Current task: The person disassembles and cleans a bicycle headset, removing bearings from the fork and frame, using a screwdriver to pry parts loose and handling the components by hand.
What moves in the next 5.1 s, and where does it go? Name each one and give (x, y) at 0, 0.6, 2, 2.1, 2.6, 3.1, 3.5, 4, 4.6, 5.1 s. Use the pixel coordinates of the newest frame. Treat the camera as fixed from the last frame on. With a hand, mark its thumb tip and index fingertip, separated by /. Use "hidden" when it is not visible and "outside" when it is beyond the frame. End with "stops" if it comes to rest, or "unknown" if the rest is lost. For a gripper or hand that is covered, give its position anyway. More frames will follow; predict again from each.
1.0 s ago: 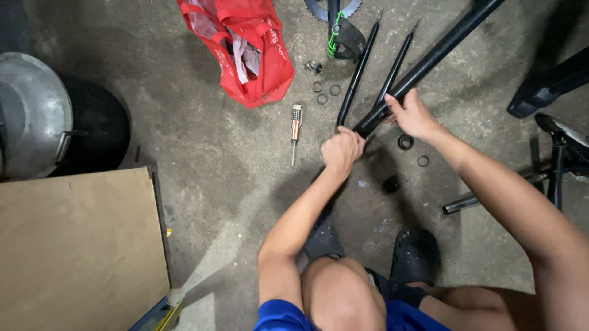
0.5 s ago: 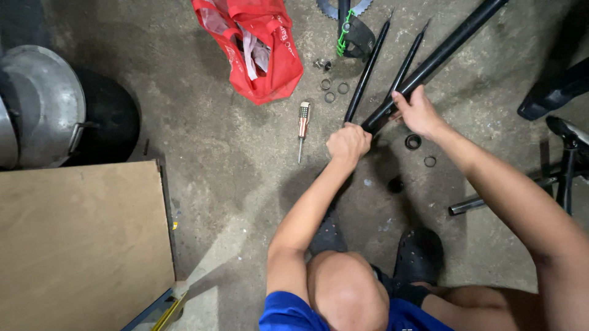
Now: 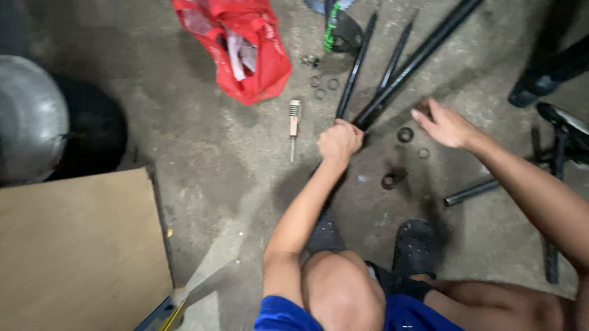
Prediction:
black bicycle frame: (428, 50) (444, 33) (431, 48) (439, 39) (445, 38) (442, 40) (446, 40) (447, 40) (439, 39) (439, 39)
black handlebar with stem: (555, 195) (574, 208) (378, 134) (372, 133) (363, 136) (358, 136) (353, 134) (351, 134) (340, 121) (326, 123)
left hand: (353, 127)/(336, 122) (354, 127)/(338, 131) (355, 132)/(338, 128) (356, 132)/(339, 129) (358, 134)/(340, 130) (358, 147)/(340, 126) (356, 147)/(347, 126) (357, 143)/(348, 128) (359, 137)/(348, 122) (363, 138)/(348, 123)
right hand: (415, 115)/(425, 110) (532, 182)/(548, 185) (375, 123)/(384, 111) (366, 126)/(379, 116) (355, 131)/(365, 118) (356, 130)/(363, 114) (369, 134)/(370, 104) (367, 136)/(362, 107) (363, 135)/(367, 111) (362, 139)/(358, 113)

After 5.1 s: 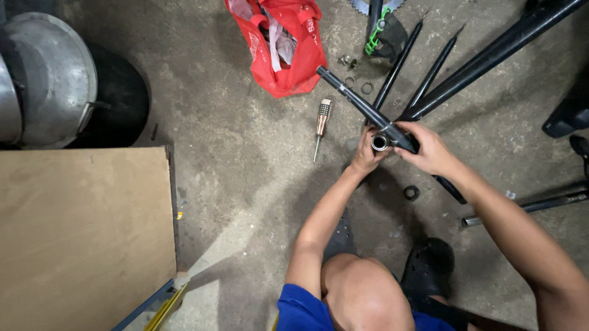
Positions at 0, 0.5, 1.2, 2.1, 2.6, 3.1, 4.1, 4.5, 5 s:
black bicycle frame: (488, 57) (488, 55) (487, 58) (488, 58) (486, 58) (487, 59) (515, 42) (551, 25) outside
black handlebar with stem: (393, 134) (387, 143) (387, 144) (387, 145) (386, 146) (388, 146) (477, 156) (468, 157) (468, 157)
left hand: (391, 148)/(378, 131) (388, 148)/(382, 131) (386, 148)/(383, 132) (386, 149)/(383, 131) (385, 149)/(383, 134) (385, 151)/(380, 130) (392, 151)/(382, 129) (387, 157)/(387, 125) (461, 119)/(469, 100)
right hand: (397, 150)/(398, 123) (391, 159)/(397, 137) (392, 159)/(398, 140) (394, 162)/(398, 148) (392, 162)/(398, 135) (394, 162)/(399, 137) (471, 172)/(494, 154) (503, 157)/(521, 136) (536, 150)/(556, 133)

